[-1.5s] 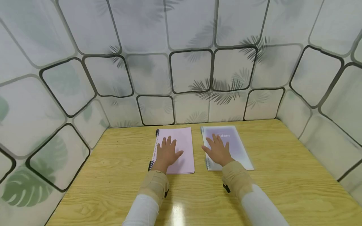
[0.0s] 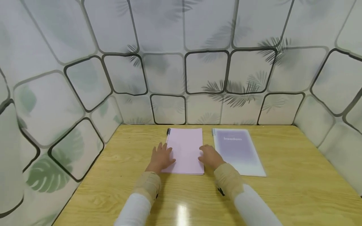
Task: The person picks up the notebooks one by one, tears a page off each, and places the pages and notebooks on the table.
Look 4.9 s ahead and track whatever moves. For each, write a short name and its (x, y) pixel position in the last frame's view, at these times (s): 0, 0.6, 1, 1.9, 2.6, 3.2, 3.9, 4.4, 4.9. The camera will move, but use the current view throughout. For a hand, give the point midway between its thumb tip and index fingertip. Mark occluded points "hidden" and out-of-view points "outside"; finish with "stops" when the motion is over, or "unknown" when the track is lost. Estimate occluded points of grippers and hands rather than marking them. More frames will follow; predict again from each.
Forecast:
pink spiral notebook: (184, 151) (184, 151) (184, 151) (184, 150) (185, 150) (185, 149) (167, 149) stops
left hand: (174, 153) (182, 168) (181, 169) (180, 168) (181, 166) (180, 157) (143, 154) (125, 159) (135, 158)
right hand: (199, 153) (199, 157) (202, 160) (203, 160) (193, 164) (195, 165) (194, 167) stops

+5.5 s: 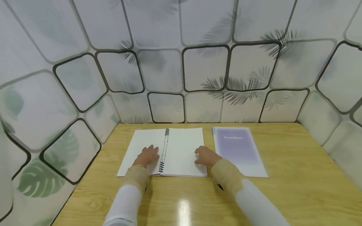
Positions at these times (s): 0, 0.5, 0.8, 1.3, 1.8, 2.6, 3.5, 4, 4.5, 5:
right hand: (196, 159) (200, 151) (199, 150) (198, 150) (198, 149) (192, 146) (198, 136) (189, 136) (179, 141) (176, 148)

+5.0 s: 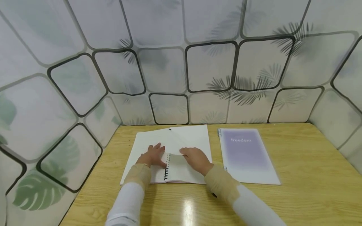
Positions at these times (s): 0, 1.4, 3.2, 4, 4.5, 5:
white hole-punched page: (184, 155) (183, 157) (165, 164) (160, 195) (161, 201) (162, 205)
right hand: (181, 153) (182, 154) (180, 165) (173, 218) (174, 225) outside

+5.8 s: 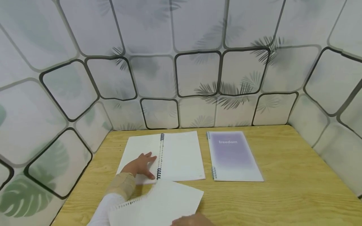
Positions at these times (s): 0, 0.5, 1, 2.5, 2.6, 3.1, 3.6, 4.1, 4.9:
pink spiral notebook: (161, 156) (161, 156) hidden (162, 157) (161, 156) (161, 156) (161, 155) (176, 155) (173, 152)
white hole-punched page: (160, 209) (166, 211) (177, 193) (181, 210) stops

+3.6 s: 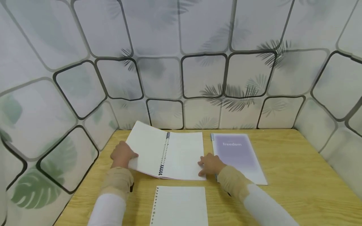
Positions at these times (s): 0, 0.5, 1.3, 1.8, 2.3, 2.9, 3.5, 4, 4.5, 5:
pink spiral notebook: (165, 154) (182, 157) (184, 155) (187, 154) stops
left hand: (131, 152) (177, 138) (195, 167) (219, 164) (242, 180) (241, 175) (242, 179) (242, 179) (241, 179) (240, 175)
right hand: (198, 169) (198, 169) (216, 163) (239, 166) (260, 172) unknown

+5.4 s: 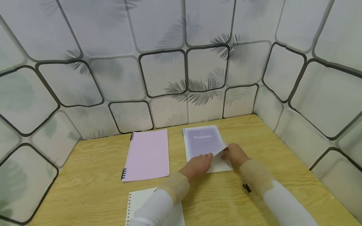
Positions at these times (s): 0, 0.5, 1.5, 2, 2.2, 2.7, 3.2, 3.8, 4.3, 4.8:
purple "freedom" notebook: (206, 148) (206, 148) (193, 149) (192, 149) (192, 151) stops
left hand: (209, 161) (212, 163) (178, 157) (153, 166) (152, 173) (178, 151) (191, 154) (189, 155) (187, 153) unknown
right hand: (221, 155) (214, 158) (223, 159) (223, 159) (224, 159) (224, 161) (224, 159) (218, 143) (212, 138) (212, 138)

